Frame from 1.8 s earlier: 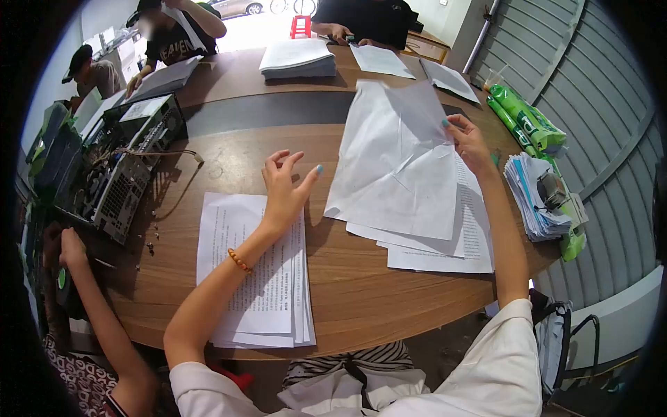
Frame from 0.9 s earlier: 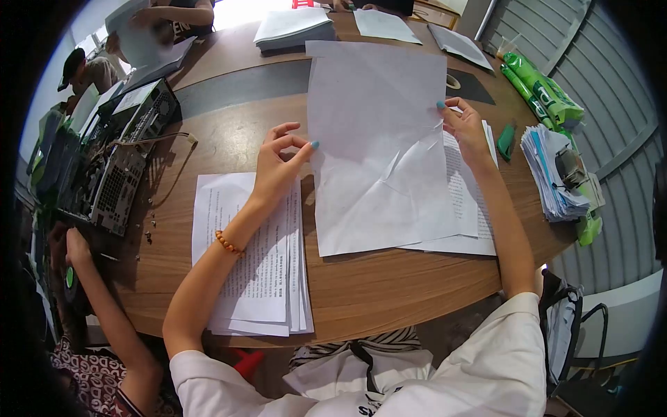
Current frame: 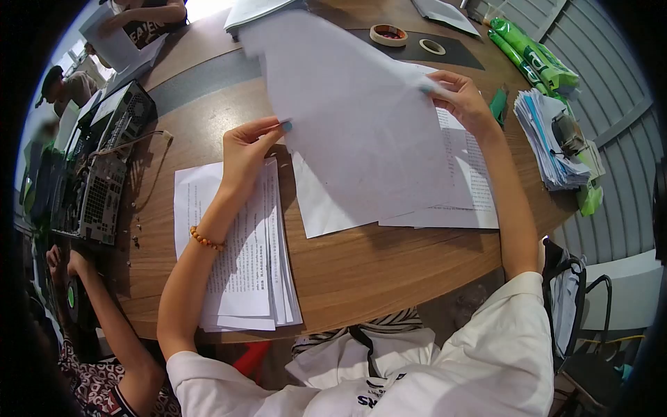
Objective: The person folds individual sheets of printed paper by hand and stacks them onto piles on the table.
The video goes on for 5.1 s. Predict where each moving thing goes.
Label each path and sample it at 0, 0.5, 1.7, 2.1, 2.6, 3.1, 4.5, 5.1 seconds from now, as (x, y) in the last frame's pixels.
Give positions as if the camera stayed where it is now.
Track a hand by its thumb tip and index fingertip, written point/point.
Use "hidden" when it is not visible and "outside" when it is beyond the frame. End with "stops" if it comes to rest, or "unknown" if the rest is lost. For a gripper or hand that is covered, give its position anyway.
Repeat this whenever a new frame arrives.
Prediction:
creased white paper sheet: (360, 130) (359, 166) (399, 194) (400, 208) (400, 211) (407, 215) (355, 207) (360, 209)
left hand: (282, 130)/(283, 117) (268, 129)/(278, 92) (384, 241)/(382, 244) (376, 251)/(367, 258) (382, 259)/(368, 258) (378, 259)/(365, 260) (345, 159)/(334, 159) (339, 169)/(325, 168)
right hand: (428, 91)/(419, 80) (424, 119)/(416, 117) (448, 255)/(450, 227) (442, 272)/(449, 239) (433, 294)/(447, 249) (431, 177)/(430, 167) (390, 150)/(391, 126) (411, 145)/(415, 130)

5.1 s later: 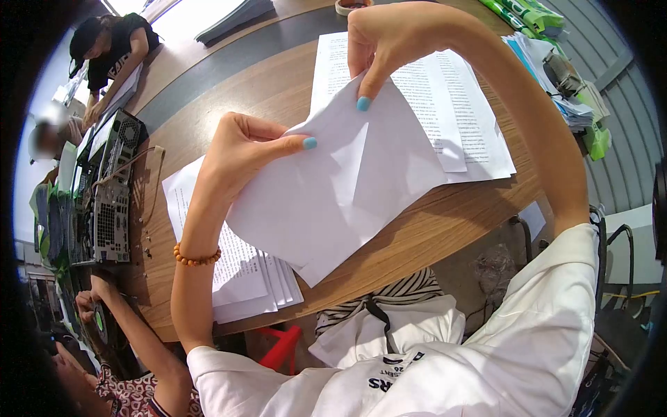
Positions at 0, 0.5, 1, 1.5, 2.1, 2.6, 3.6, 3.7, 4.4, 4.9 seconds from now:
creased white paper sheet: (336, 179) (334, 184) (354, 178) (281, 66) (209, 268) (210, 241) (224, 248) stops
paper sheet printed on both sides: (422, 104) (422, 104) (422, 104) (422, 104) (422, 104) (422, 104) (199, 213) (201, 176) (216, 216) (225, 204)
left hand: (306, 143)/(295, 146) (303, 141)/(296, 143) (296, 164)/(293, 164) (180, 104)/(174, 93) (270, 309)/(269, 305) (290, 298)/(270, 287) (301, 301)/(263, 285) (300, 299)/(262, 279) (227, 297)/(205, 273) (209, 186)/(215, 178)
right hand: (372, 104)/(377, 89) (379, 94)/(393, 77) (430, 91)/(428, 83) outside (233, 178)/(209, 186) (261, 151)/(236, 172) (225, 247)/(201, 223) (213, 203)/(195, 178) (254, 264)/(224, 231) (329, 247)/(320, 227)

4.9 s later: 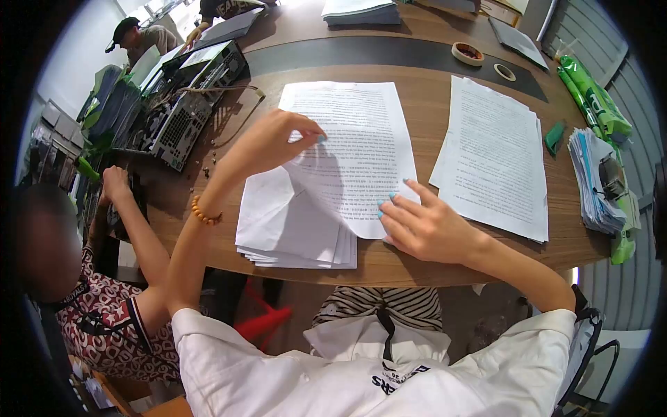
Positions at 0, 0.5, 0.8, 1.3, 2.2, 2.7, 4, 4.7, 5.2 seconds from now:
paper sheet printed on both sides: (349, 156) (355, 156) (359, 158) (353, 122) (350, 100) (358, 101) (353, 100) (360, 100) (337, 40)
left hand: (315, 141)/(321, 137) (279, 207)/(324, 174) (266, 212)/(323, 180) (292, 135)/(303, 125) (330, 156)/(333, 115) (333, 158)/(334, 124) (338, 161)/(335, 134) (299, 142)/(298, 129) (211, 100)/(236, 89)
right hand: (392, 237)/(392, 217) (494, 109)/(427, 117) (490, 113)/(427, 121) (462, 152)/(447, 120) (406, 116)/(412, 131) (409, 114)/(415, 130) (405, 153)/(406, 147) (374, 136)/(371, 134) (382, 55)/(386, 57)

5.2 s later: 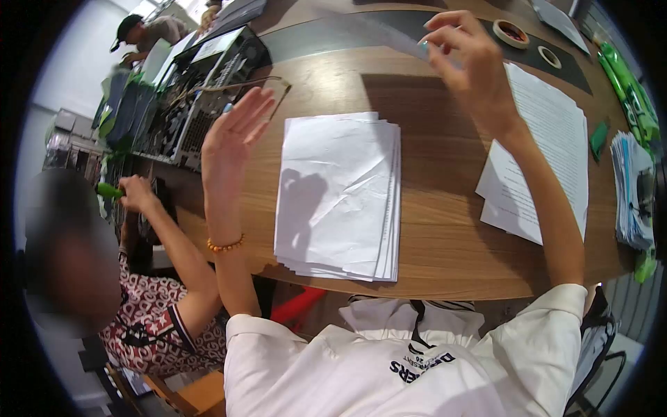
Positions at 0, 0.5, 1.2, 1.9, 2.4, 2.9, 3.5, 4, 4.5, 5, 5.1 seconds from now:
paper sheet printed on both sides: (370, 28) (268, 109) (345, 211) (368, 183) stops
printed paper sheet with blotchy back: (544, 146) (544, 146) (544, 146) (540, 162) (515, 186) (489, 157) (492, 144) (488, 145) (485, 138) (488, 140) (489, 143)
left hand: (228, 111)/(255, 92) (203, 171)/(201, 152) (334, 208)/(345, 186) (470, 185)/(470, 166) (505, 301)/(532, 295) (487, 208)/(500, 167) (470, 195)/(500, 169) (481, 208)/(493, 168) (475, 227)/(483, 188) (467, 225)/(483, 191) (464, 226)/(481, 191)
right hand: (427, 50)/(432, 51) (304, 33)/(287, 44) (381, 263)/(372, 237) (532, 238)/(537, 228) (560, 249)/(564, 243) (503, 101)/(509, 77) (509, 198)/(516, 165) (510, 186)/(510, 158) (507, 187)/(507, 159) (523, 212)/(523, 197) (533, 210)/(532, 196)

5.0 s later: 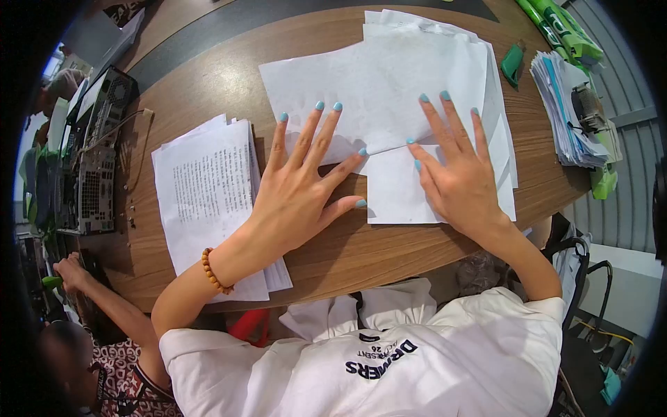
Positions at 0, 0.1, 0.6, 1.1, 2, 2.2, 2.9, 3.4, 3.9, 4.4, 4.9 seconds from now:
printed paper sheet with blotchy back: (352, 99) (354, 101) (363, 101) (366, 95) (197, 230) (231, 238) stops
blank white paper sheet: (443, 109) (443, 109) (443, 109) (443, 109) (443, 109) (443, 109) (472, 133) (420, 192) (431, 128) (400, 97) (407, 1)
left hand: (353, 203)/(362, 158) (349, 205)/(358, 160) (305, 181)/(306, 165) (288, 144)/(316, 124) (272, 285)/(270, 288) (275, 293)/(265, 289) (385, 282)/(415, 267) (419, 192)/(454, 184) (354, 75)/(373, 104) (300, 103)/(311, 84) outside
right hand: (423, 167)/(418, 150) (436, 162)/(431, 145) (454, 152)/(447, 142) (464, 143)/(447, 135) (243, 122)/(211, 136) (392, 109)/(362, 69) (523, 204)/(524, 193) (439, 297)/(436, 287) (450, 103)/(446, 99) (588, 243)/(594, 112) (504, 19)/(495, 7)

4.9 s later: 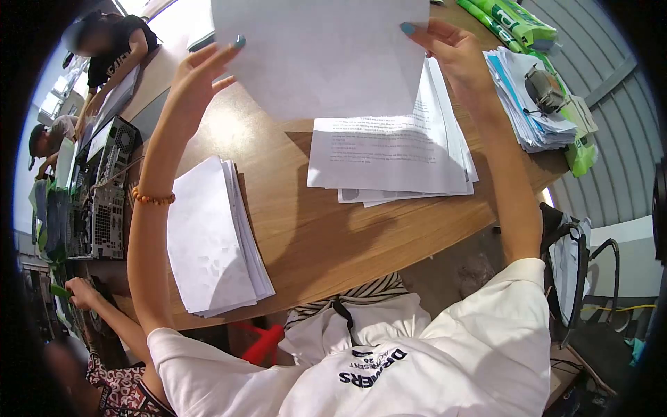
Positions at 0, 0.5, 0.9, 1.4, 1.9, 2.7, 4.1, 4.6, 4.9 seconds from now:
blank white paper sheet: (325, 47) (335, 91) (355, 152) (344, 155) (344, 154) (330, 168) (221, 201) (205, 248) (213, 248)
left hand: (231, 45)/(234, 51) (229, 70)/(234, 63) (261, 133)/(274, 121) (317, 118)/(315, 109) (325, 108)/(323, 102) (298, 119)/(294, 111) (169, 242)/(173, 236) (166, 260)/(169, 243) (196, 245)/(198, 227)
right hand: (409, 33)/(405, 25) (418, 49)/(409, 38) (413, 103)/(397, 99) (399, 105)/(386, 100) (357, 87)/(354, 82) (342, 114)/(349, 110) (227, 212)/(230, 211) (213, 252)/(223, 255) (230, 244)/(240, 248)

